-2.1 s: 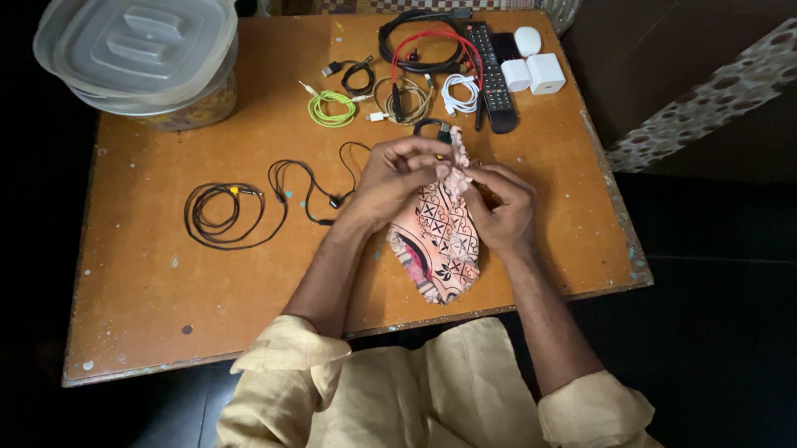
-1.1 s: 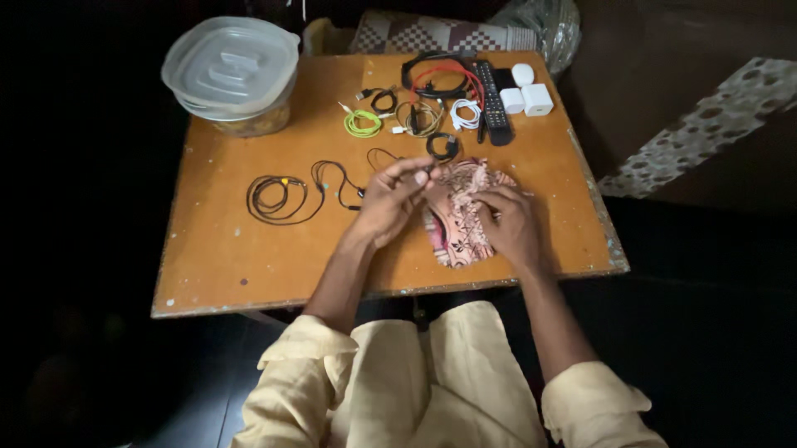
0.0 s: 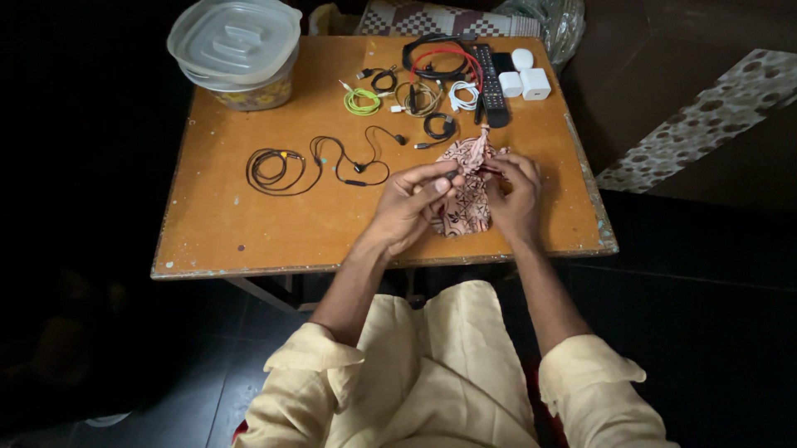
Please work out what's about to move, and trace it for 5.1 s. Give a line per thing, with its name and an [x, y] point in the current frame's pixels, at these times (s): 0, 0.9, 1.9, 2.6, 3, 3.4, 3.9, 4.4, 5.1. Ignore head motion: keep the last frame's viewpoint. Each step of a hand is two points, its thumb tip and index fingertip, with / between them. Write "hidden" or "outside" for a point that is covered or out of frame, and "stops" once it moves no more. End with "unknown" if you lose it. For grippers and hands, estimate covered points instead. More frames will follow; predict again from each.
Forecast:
pink patterned cloth: [464, 193] [467, 186] [491, 181] stops
small black ear tip: [451, 174] hidden hidden [430, 159] stops
left hand: [443, 184]/[451, 166] [390, 173]/[388, 160] [393, 167]/[391, 157] [419, 171]/[419, 156] stops
right hand: [492, 180]/[489, 163] [484, 180]/[483, 165] [439, 158]/[438, 152] stops

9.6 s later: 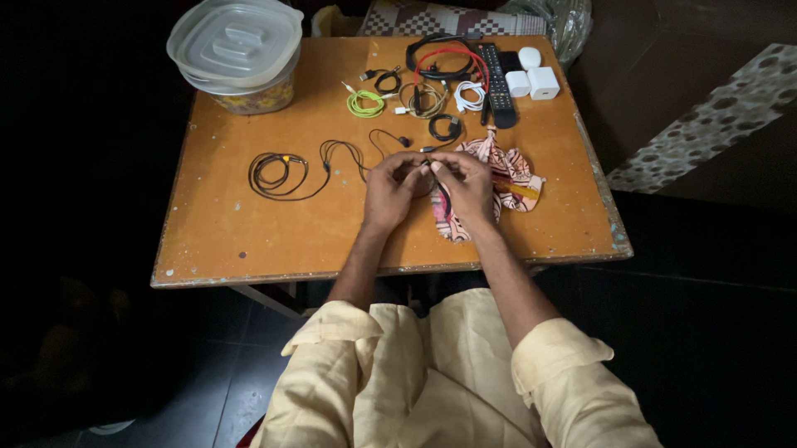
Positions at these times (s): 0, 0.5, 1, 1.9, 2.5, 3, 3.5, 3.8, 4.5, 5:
left hand: [424, 170]/[422, 158] [422, 169]/[421, 157] [415, 164]/[420, 149] [398, 136]/[402, 128] [421, 161]/[422, 152] [417, 160]/[419, 155] [410, 156]/[415, 145] [406, 153]/[412, 143] [413, 158]/[417, 150] [395, 185]/[393, 168]
right hand: [434, 168]/[433, 157] [440, 164]/[438, 155] [435, 170]/[433, 159] [446, 156]/[443, 147] [426, 174]/[428, 151] [422, 169]/[424, 151] [426, 168]/[428, 150] [429, 167]/[426, 146] [507, 192]/[502, 180] [535, 171]/[537, 162]

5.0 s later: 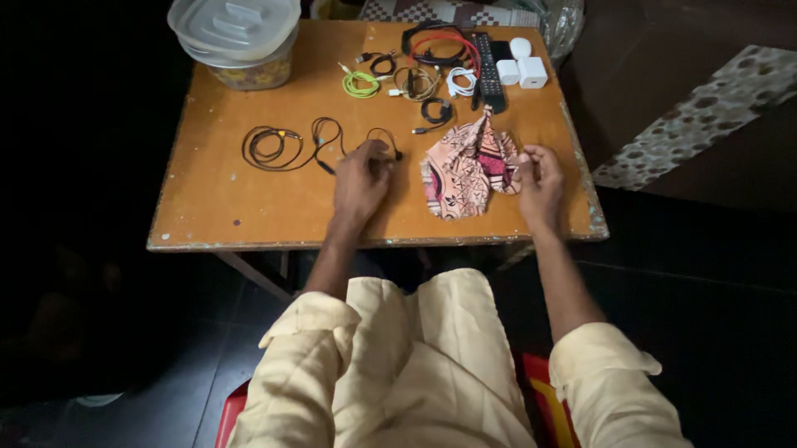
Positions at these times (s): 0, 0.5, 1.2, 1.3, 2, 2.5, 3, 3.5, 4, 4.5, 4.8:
thin yellow pen-like tool: [519, 168] [510, 171] [492, 181] [493, 182] [492, 186] [493, 188] [489, 186] [475, 183] stops
left hand: [388, 164]/[386, 147] [359, 169]/[359, 151] [438, 170]/[432, 169] [444, 171]/[436, 171] [444, 187]/[434, 183] [450, 183]/[440, 183] [439, 170]/[427, 169] [436, 170]/[433, 161] [441, 172]/[438, 164] [439, 168]/[438, 157] [443, 176]/[438, 153]
right hand: [520, 156]/[523, 149] [510, 162]/[515, 148] [488, 182]/[484, 168] [488, 183]/[485, 170] [485, 186]/[483, 174] [485, 187]/[483, 175] [482, 188]/[479, 176] [477, 191]/[470, 179] stops

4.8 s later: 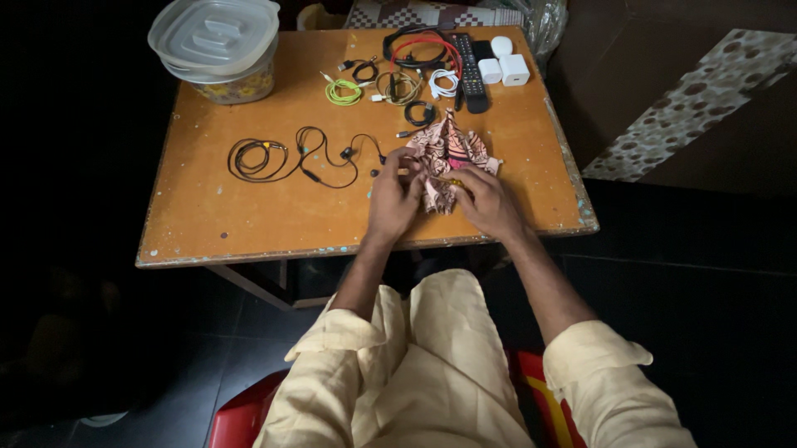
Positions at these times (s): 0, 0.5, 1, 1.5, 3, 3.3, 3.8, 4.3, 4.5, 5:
pink patterned cloth: [445, 161] [444, 160] [444, 161] [444, 163] [445, 163] [446, 163] [443, 167] [440, 171] stops
left hand: [419, 175]/[412, 152] [419, 178]/[408, 172] [423, 185]/[411, 172] [411, 169]/[405, 161] [422, 182]/[420, 164] [425, 183]/[419, 168] [424, 181]/[412, 166] [424, 180]/[425, 175] stops
right hand: [454, 188]/[446, 174] [455, 184]/[448, 173] [462, 183]/[454, 168] [461, 184]/[460, 171] [448, 197]/[444, 173] [418, 198]/[423, 172] [431, 188]/[428, 171] [443, 180]/[437, 173] [440, 182]/[433, 164] [438, 185]/[430, 174]

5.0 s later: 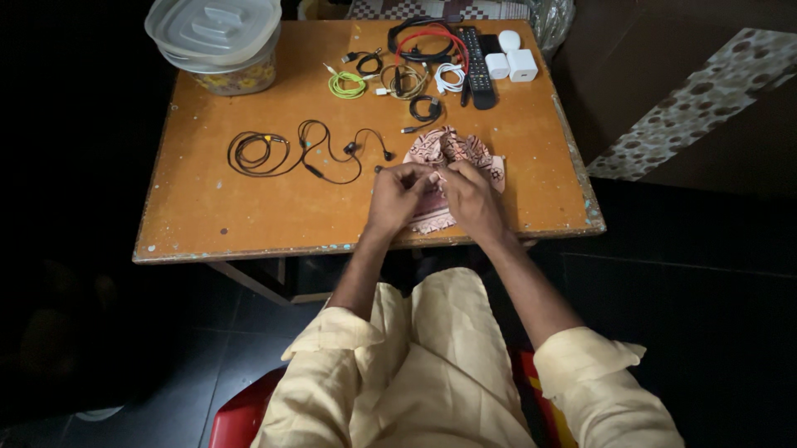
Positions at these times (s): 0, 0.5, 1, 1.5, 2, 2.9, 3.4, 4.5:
small black ear tip: [377, 169] [377, 169] [377, 169] [377, 169] [387, 168] [405, 165] [419, 169] [428, 174]
left hand: [431, 174]/[435, 173] [428, 176]/[433, 172] [427, 175]/[430, 172] [428, 178]/[429, 174] [362, 150]/[364, 141] [400, 168]/[402, 163] [414, 173]/[420, 167] [422, 179]/[426, 169]

